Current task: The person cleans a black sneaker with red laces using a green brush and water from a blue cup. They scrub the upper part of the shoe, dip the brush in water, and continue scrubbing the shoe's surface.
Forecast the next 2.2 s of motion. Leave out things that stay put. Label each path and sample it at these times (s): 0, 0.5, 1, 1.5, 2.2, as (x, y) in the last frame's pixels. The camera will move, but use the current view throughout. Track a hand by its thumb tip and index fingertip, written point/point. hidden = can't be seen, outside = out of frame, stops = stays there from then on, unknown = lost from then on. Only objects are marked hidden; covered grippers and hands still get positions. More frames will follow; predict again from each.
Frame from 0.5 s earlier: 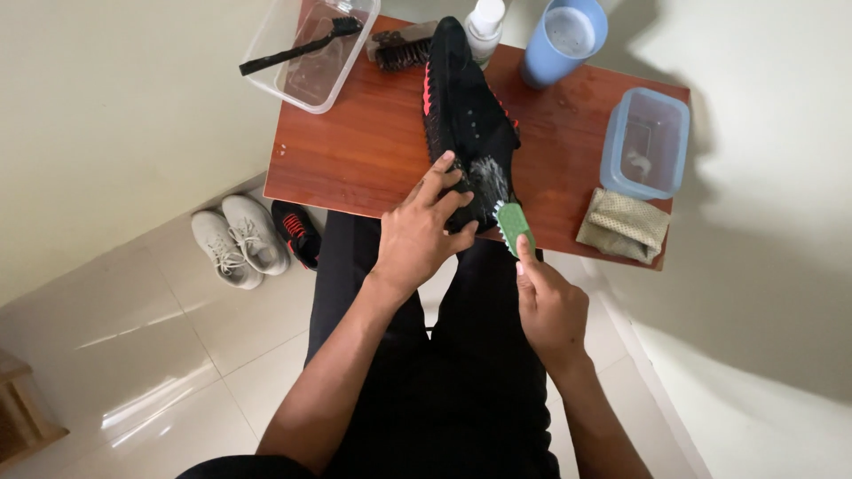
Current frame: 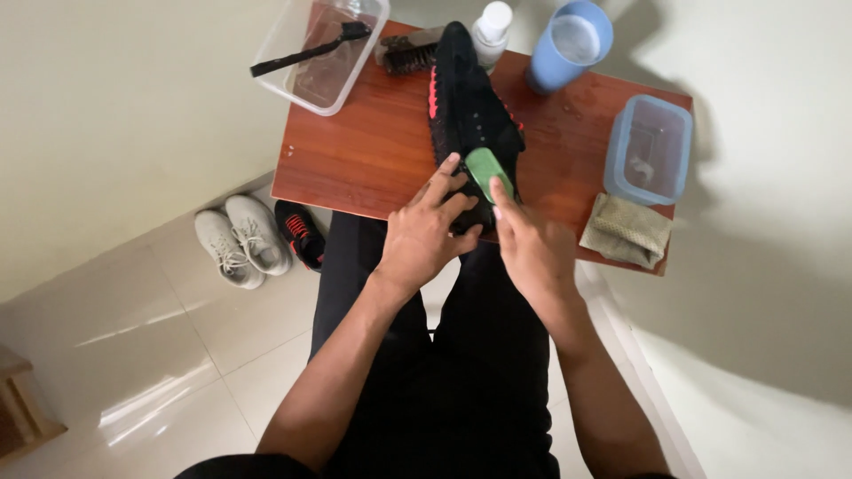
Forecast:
green scrub brush: (489, 174) (502, 215) (504, 208) (497, 183) (507, 218)
right hand: (501, 214)/(491, 179) (518, 258)/(511, 223) (516, 255)/(512, 218) (508, 224)/(503, 191) (518, 262)/(515, 230)

